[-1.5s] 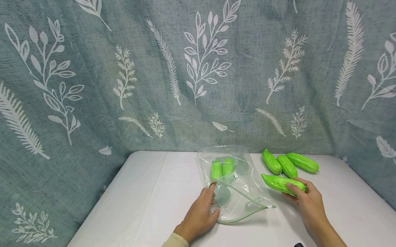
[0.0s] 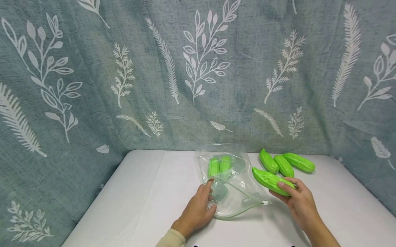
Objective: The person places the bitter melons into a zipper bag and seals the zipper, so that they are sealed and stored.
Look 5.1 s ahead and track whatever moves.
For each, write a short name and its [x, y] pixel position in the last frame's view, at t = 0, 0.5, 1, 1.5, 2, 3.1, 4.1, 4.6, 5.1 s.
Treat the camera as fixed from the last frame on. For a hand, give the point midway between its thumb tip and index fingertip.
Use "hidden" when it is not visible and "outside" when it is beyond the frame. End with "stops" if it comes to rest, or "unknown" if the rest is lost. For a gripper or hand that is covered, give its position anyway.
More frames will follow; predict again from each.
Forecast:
green bitter melon: [273, 181] [265, 183] [262, 186] [260, 187] [260, 187] [242, 203] [236, 208] stops
right hand: [281, 178] [275, 180] [272, 180] [270, 184] [269, 185] [251, 198] [247, 201] stops

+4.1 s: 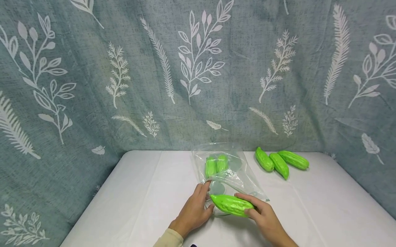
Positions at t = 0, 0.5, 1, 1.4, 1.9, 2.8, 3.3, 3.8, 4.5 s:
green bitter melon: [233, 205] [232, 205] [233, 203] [234, 199] [234, 199] [236, 198] [231, 195] [229, 188] [227, 183]
right hand: [243, 198] [242, 199] [241, 199] [240, 197] [240, 198] [242, 198] [236, 193] [233, 188] [228, 183]

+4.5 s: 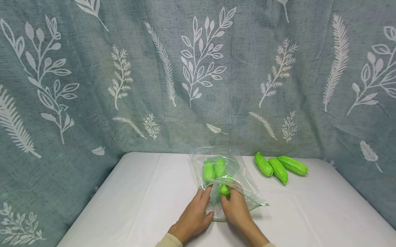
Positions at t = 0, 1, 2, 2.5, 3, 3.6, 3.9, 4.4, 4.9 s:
green bitter melon: [226, 187] [227, 178] [224, 170] stops
right hand: [227, 187] [229, 178] [229, 177] [229, 174] [228, 174] [229, 175] [229, 174] [228, 180] [224, 182]

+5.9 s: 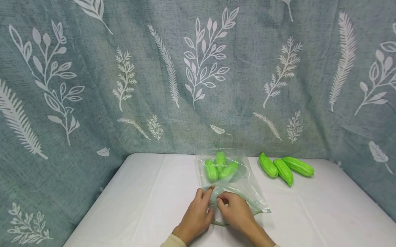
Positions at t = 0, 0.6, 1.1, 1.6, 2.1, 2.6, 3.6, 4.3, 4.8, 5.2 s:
right hand: [221, 197] [221, 197] [237, 184] [252, 176] [269, 174] [275, 176] [279, 169] [272, 164] [270, 166] [270, 167]

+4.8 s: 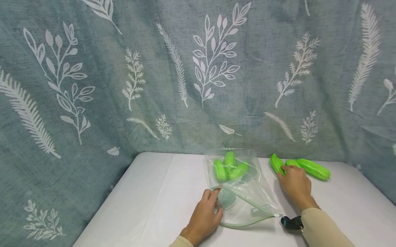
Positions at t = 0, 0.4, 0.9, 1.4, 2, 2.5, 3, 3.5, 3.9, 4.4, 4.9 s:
green bitter melon: [278, 166] [277, 166] [277, 169] [280, 172] [282, 182] [284, 188] [286, 189] [285, 190] stops
right hand: [282, 168] [282, 169] [282, 172] [284, 172] [288, 179] [291, 185] [293, 187] [292, 189] stops

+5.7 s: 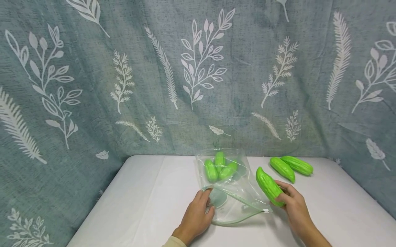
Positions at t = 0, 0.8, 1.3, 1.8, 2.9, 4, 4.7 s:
green bitter melon: [270, 187] [267, 189] [265, 190] [258, 193] [252, 198] [235, 209] [233, 210]
right hand: [277, 186] [274, 188] [273, 190] [267, 192] [261, 199] [244, 208] [241, 209]

